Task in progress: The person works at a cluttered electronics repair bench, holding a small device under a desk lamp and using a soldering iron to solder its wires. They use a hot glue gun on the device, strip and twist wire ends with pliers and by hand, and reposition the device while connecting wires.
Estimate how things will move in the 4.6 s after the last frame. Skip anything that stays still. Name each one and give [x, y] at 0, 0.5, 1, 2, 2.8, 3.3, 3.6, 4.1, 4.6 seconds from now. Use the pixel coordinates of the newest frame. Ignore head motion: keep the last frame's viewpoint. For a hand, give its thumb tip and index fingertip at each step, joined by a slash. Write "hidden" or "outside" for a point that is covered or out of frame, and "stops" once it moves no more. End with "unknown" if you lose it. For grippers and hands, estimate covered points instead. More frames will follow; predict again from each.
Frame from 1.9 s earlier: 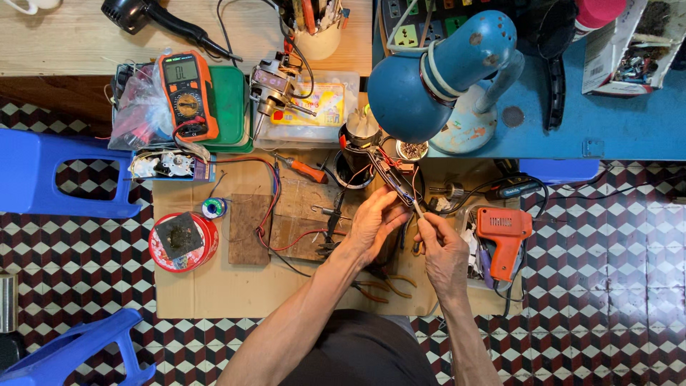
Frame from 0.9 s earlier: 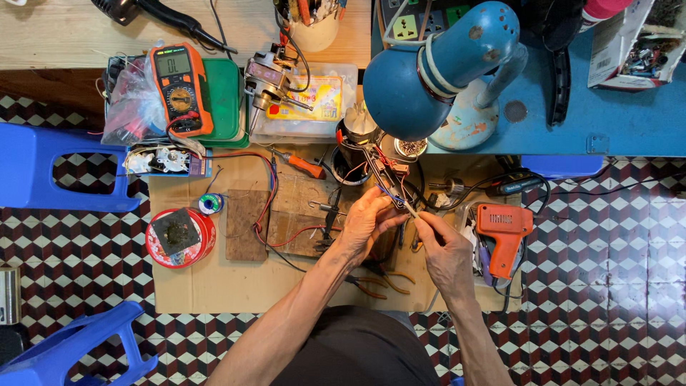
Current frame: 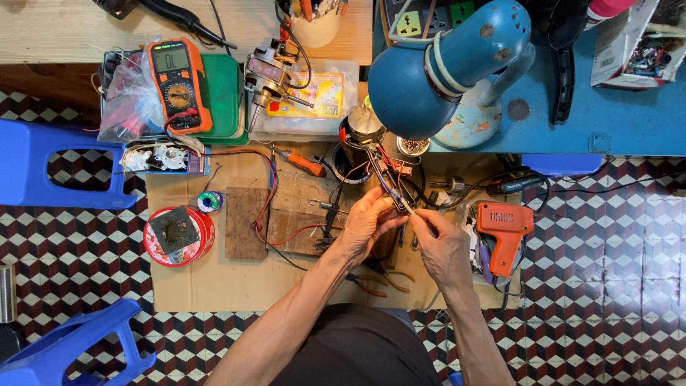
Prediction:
gray power cord: [413, 213] [409, 215] [406, 217] [400, 220] [403, 223] [395, 228] [394, 228] [381, 210] [377, 205]
left hand: [389, 197]/[398, 189] [396, 201]/[397, 193] [394, 205]/[391, 194] [388, 207]/[394, 203] [393, 212]/[394, 209] [385, 211]/[388, 208] [385, 212]/[389, 206] stops
right hand: [416, 218]/[413, 213] [413, 220]/[412, 217] [407, 218]/[408, 216] [401, 222]/[400, 224] [401, 225]/[401, 227] [409, 197]/[411, 193] [396, 194]/[396, 193] [386, 194]/[391, 191] [375, 194]/[381, 193]

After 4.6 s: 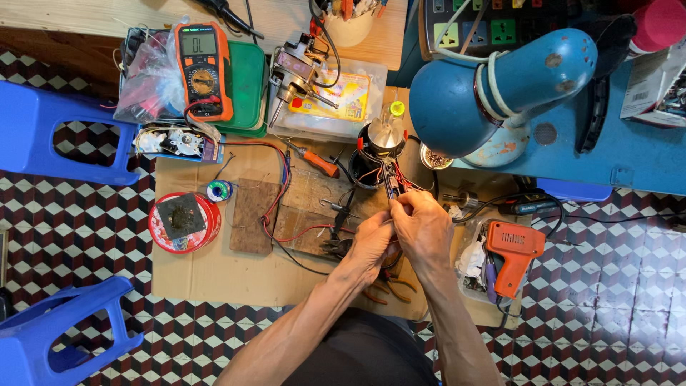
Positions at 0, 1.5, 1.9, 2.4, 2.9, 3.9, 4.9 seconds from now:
gray power cord: [393, 214] [393, 217] [392, 217] [413, 243] [408, 240] [406, 232] [413, 256]
left hand: [402, 218]/[407, 213] [401, 216]/[408, 213] [401, 217]/[406, 212] [402, 222]/[406, 218] [400, 221]/[404, 215] [393, 215]/[407, 217] [393, 251]/[405, 237]
right hand: [394, 204]/[400, 203] [396, 198]/[397, 201] [396, 198]/[398, 200] [440, 240]/[438, 234] [416, 250]/[414, 249] [411, 246]/[412, 230] [421, 274]/[414, 262]

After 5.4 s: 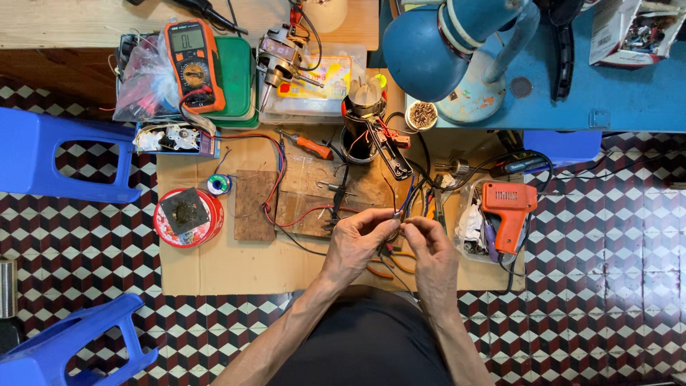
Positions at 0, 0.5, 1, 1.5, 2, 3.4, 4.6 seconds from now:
gray power cord: [397, 220] [395, 225] [395, 228] [396, 229] [378, 245] [372, 254] [380, 226]
green-handled knife: [439, 208] [439, 208] [439, 208] [439, 208] [439, 208] [439, 208] [411, 261]
left hand: [392, 225]/[397, 216] [391, 229]/[396, 219] [389, 234]/[394, 221] [395, 232]/[392, 223] [375, 251]/[377, 247] [366, 244]/[370, 246] [367, 218]/[367, 217]
right hand: [411, 231]/[407, 223] [404, 226]/[400, 219] [403, 227]/[398, 222] [399, 229]/[398, 225] [382, 254]/[373, 262] [378, 252]/[370, 253] [404, 255]/[405, 240]

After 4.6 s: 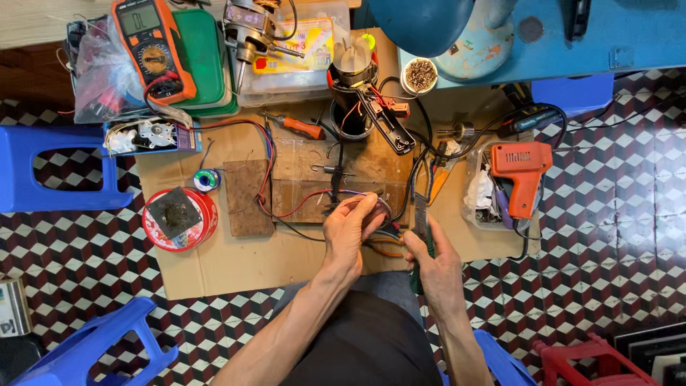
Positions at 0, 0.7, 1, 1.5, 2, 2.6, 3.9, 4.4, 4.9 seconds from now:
gray power cord: [384, 207] [394, 215] [396, 218] [384, 207] [356, 195] [387, 191] [422, 202] [398, 203] [395, 201]
green-handled knife: [421, 241] [397, 264] [408, 264] [411, 244] [381, 229] [400, 206] [430, 217] [476, 224] [443, 235]
left hand: [369, 199]/[368, 199] [385, 212]/[387, 214] [388, 212]/[388, 210] [370, 195]/[372, 193] [359, 199]/[366, 188] [380, 197]/[385, 187] [411, 216]/[419, 195] [390, 214]/[399, 205] [386, 207]/[400, 210]
right hand: [413, 236]/[413, 219] [399, 238]/[402, 214] [414, 237]/[404, 218] [389, 234]/[390, 225] [395, 218]/[384, 206] [391, 214]/[398, 177] [422, 221]/[429, 198] [478, 198]/[476, 183] [440, 217]/[448, 190]

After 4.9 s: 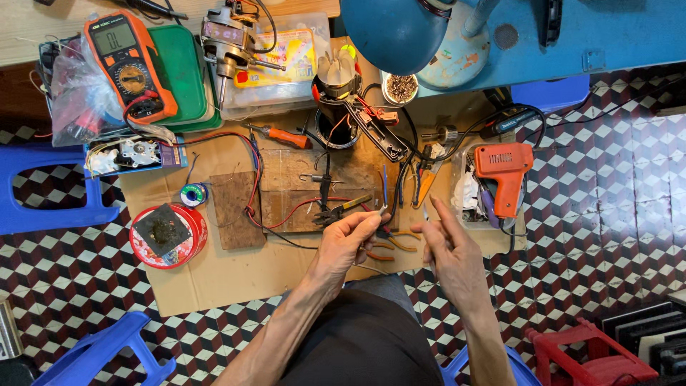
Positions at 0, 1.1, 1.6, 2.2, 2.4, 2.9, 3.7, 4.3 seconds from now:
gray power cord: [383, 211] [392, 218] [398, 218] [403, 219] stops
green-handled knife: [431, 244] [395, 233] [402, 231] [409, 232] [410, 232] [424, 265] [416, 245] [429, 268]
left hand: [374, 218]/[388, 219] [387, 225]/[390, 220] [395, 228]/[399, 221] stops
right hand: [427, 225]/[434, 197] [394, 242]/[400, 209] [401, 238]/[404, 213] [408, 238]/[410, 215] [409, 237]/[411, 214] [419, 236]/[412, 215] [406, 243]/[411, 215] [423, 236]/[414, 216]

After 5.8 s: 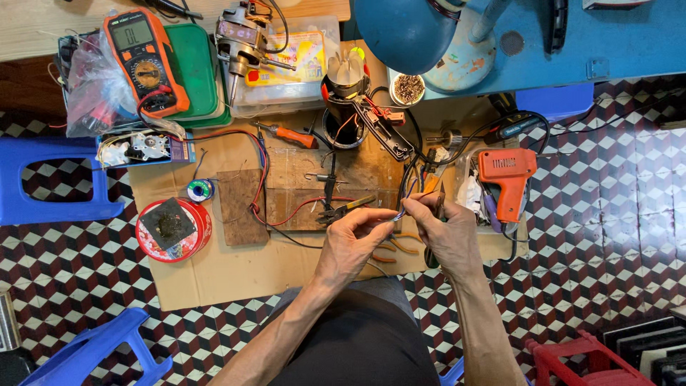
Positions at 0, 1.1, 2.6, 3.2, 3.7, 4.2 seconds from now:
gray power cord: [398, 216] [387, 212] [412, 221] [414, 211] [375, 200] [386, 208]
green-handled knife: [434, 234] [398, 230] [421, 243] [417, 257] [454, 240] [398, 232]
left hand: [390, 226]/[395, 214] [376, 217]/[383, 217] [402, 228]/[411, 222] [405, 217]/[414, 209] [369, 206]/[384, 198] [383, 214]/[387, 214]
right hand: [410, 203]/[406, 204] [405, 236]/[402, 203] [414, 240]/[420, 218] [417, 223]/[420, 205] [452, 209]/[468, 188] [397, 236]/[396, 203]

